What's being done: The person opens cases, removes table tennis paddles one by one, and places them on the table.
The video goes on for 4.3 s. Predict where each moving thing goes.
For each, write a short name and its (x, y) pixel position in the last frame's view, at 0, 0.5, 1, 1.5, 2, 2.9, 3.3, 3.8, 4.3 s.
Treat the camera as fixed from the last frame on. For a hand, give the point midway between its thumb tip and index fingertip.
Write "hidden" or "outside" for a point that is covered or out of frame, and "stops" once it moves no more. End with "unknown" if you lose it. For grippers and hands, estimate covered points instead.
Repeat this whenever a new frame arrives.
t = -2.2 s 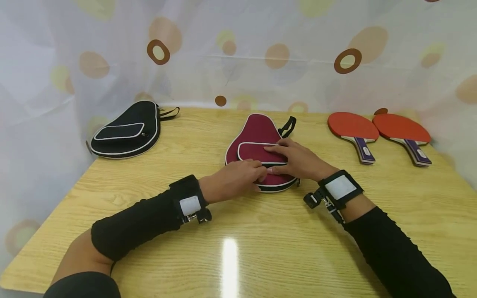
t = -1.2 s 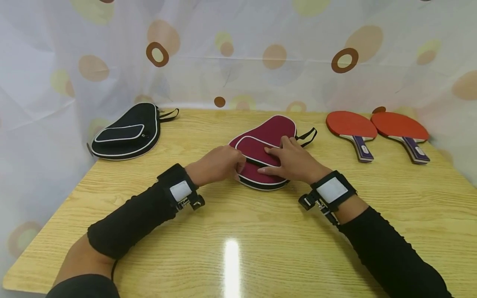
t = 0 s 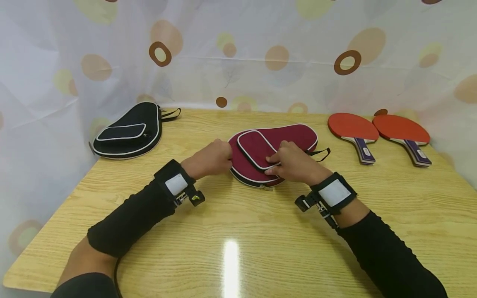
left hand: (234, 163) (247, 174) (247, 168) (246, 156) (246, 154) (245, 171) (241, 174) (237, 172) (236, 169)
right hand: (270, 166) (267, 170) (267, 172) (262, 169) (261, 166) (258, 158) (256, 149) (254, 151) (257, 153)

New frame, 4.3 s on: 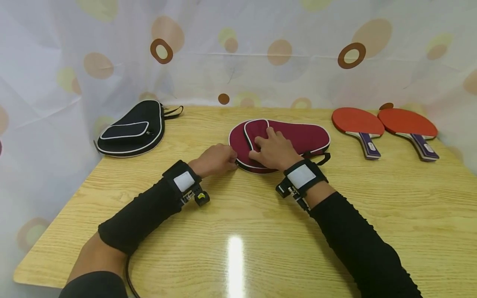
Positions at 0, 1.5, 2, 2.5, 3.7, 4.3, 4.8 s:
left hand: (239, 166) (240, 164) (244, 167) (245, 168) (250, 168) stops
right hand: (260, 150) (285, 155) (291, 152) (262, 142) (265, 149) (272, 156) (278, 156)

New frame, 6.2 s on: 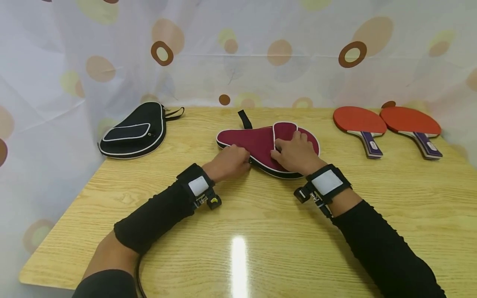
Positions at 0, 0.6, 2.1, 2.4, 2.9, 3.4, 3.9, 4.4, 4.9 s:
maroon paddle case with white piping: (270, 147) (273, 146) (276, 139) (276, 138) (275, 135) (276, 135) (277, 137) (279, 140) (278, 143)
left hand: (250, 165) (243, 163) (248, 170) (251, 169) (257, 170) (256, 172) (251, 177) (251, 174) (256, 174)
right hand: (281, 152) (290, 152) (288, 140) (277, 137) (276, 134) (275, 134) (278, 136) (280, 137) (281, 139)

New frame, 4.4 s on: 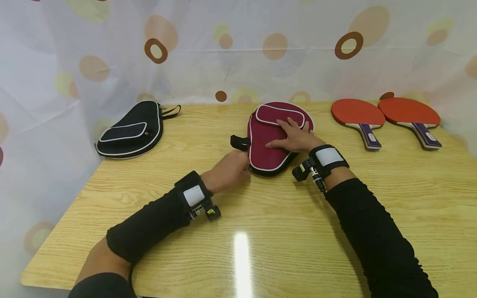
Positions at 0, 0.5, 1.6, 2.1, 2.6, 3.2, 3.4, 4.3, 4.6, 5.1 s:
maroon paddle case with white piping: (276, 136) (276, 138) (272, 139) (272, 139) (272, 139) (255, 134) (244, 139) (242, 144) stops
left hand: (249, 170) (253, 171) (258, 172) (258, 175) (264, 174) (263, 131) (248, 123) (234, 151) (239, 154) (240, 154)
right hand: (277, 132) (279, 134) (277, 133) (285, 132) (297, 130) (255, 113) (245, 120) (236, 152) (236, 153) (284, 143)

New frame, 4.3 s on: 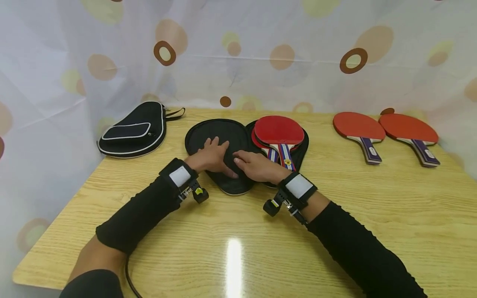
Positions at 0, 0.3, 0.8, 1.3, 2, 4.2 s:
red paddle with striped handle: (279, 134) (279, 134) (280, 133) (281, 133) (350, 136) (451, 200)
right hand: (239, 158) (240, 158) (288, 151) (287, 153) (357, 156) (439, 180)

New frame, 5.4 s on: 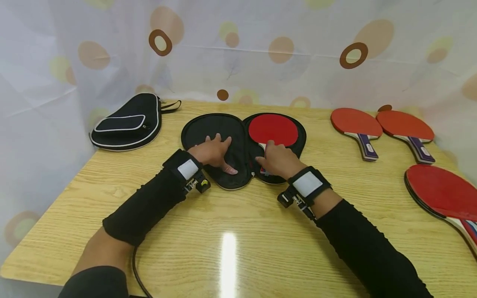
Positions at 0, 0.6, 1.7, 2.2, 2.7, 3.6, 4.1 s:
red paddle with striped handle: (273, 133) (274, 134) (365, 159) (380, 191) stops
right hand: (269, 156) (270, 152) (363, 183) (382, 212) (381, 212) (382, 212) (378, 196)

